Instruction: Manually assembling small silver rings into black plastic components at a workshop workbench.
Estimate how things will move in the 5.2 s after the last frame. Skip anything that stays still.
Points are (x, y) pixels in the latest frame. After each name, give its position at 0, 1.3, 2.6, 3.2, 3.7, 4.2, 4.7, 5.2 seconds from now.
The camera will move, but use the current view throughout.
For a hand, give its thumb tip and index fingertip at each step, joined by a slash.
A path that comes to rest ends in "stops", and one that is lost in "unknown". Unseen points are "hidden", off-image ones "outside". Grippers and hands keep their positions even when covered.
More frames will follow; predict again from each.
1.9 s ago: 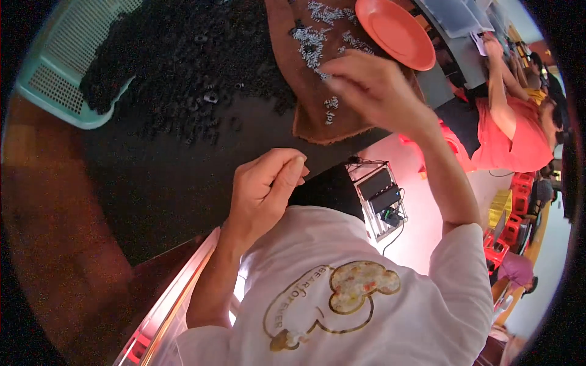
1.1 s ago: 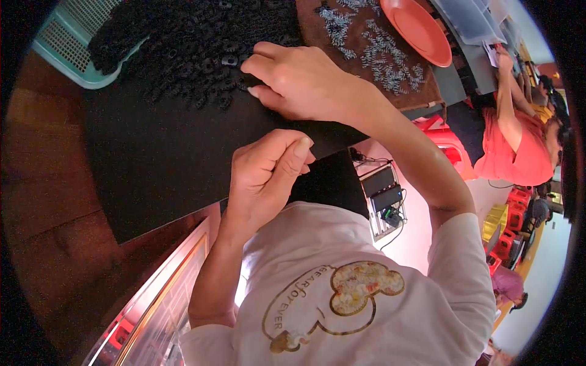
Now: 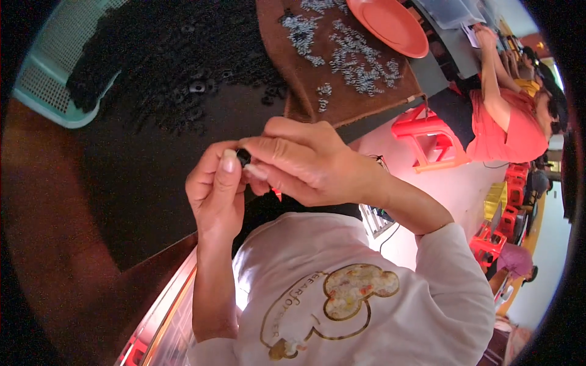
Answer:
black plastic housing: (243, 157) (255, 160) (253, 165) (255, 174) (250, 177) (256, 177) (264, 176) (267, 182)
small silver spring: hidden hidden (319, 109) (260, 168) (251, 171) (260, 173) (267, 176) (270, 182)
left hand: (225, 155)/(248, 148) (243, 159)/(258, 161) (237, 163)/(256, 163) (237, 172)/(260, 169) (230, 173)/(256, 172) (240, 177)/(259, 177) (250, 173)/(267, 175) (252, 182)/(268, 180)
right hand: (262, 171)/(250, 149) (342, 41)/(343, 37) (333, 108)/(314, 99) (271, 156)/(252, 157) (253, 160)/(255, 152) (262, 195)/(251, 177) (276, 96)/(279, 92) (270, 102)/(265, 95)

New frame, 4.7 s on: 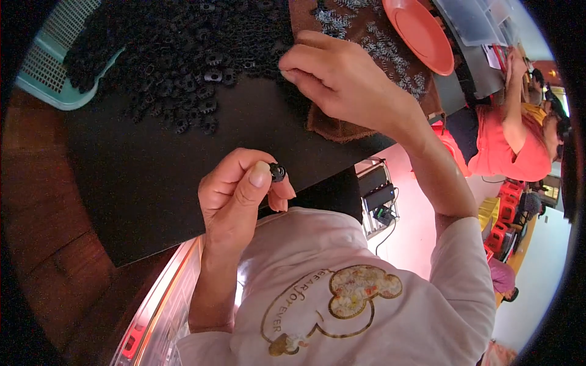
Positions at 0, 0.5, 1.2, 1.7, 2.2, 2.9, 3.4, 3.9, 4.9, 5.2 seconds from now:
black plastic housing: (276, 172) (273, 183) (272, 179) (272, 175) (270, 177) (281, 169) (289, 165) (292, 164) (301, 166) (304, 164)
small black plastic insert: hidden hidden (256, 80) (263, 91) (283, 171) (295, 164) (302, 161) (307, 160) (312, 162) (316, 160)
right hand: (298, 76)/(302, 71) (287, 83)/(283, 74) (274, 84)/(274, 74) (275, 93)/(274, 83) (294, 170)/(294, 170) (297, 167)/(298, 170) (299, 171)/(298, 168) (307, 158)/(308, 162) (304, 167)/(309, 165) (305, 168)/(310, 167)

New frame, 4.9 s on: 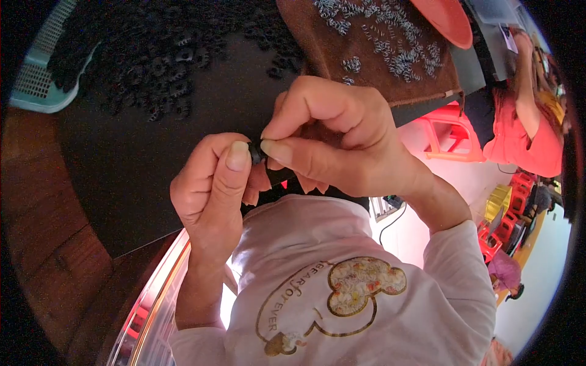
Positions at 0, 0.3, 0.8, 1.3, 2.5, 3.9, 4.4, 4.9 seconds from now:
black plastic housing: (254, 154) (257, 153) (258, 156) (266, 160) (263, 153) outside stops
small black plastic insert: (262, 149) (263, 149) (262, 148) (264, 145) (266, 138) outside stops
black plastic housing: (183, 55) (183, 55) (183, 55) (183, 55) (183, 55) (183, 55) (183, 55) (181, 32)
left hand: (233, 151)/(253, 150) (239, 149)/(254, 146) (238, 147)/(254, 149) (251, 159)/(264, 166) (225, 147)/(253, 153) (243, 160)/(269, 157) (249, 162)/(272, 157) (250, 165)/(269, 160)
right hand: (276, 151)/(283, 149) (277, 153)/(284, 151) (274, 155)/(274, 152) (277, 154)/(266, 139) (263, 171)/(254, 119) outside (241, 39)/(242, 31) (203, 36)/(200, 25)

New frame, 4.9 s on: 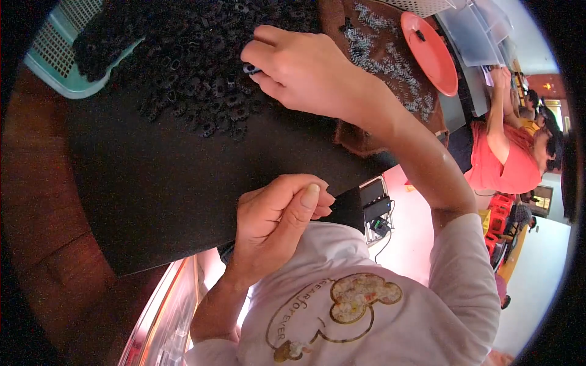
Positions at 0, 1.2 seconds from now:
black plastic housing: (251, 68) (295, 200)
left hand: (313, 191)/(320, 188) (265, 197)/(282, 175)
right hand: (264, 76)/(261, 65) (305, 209)/(296, 176)

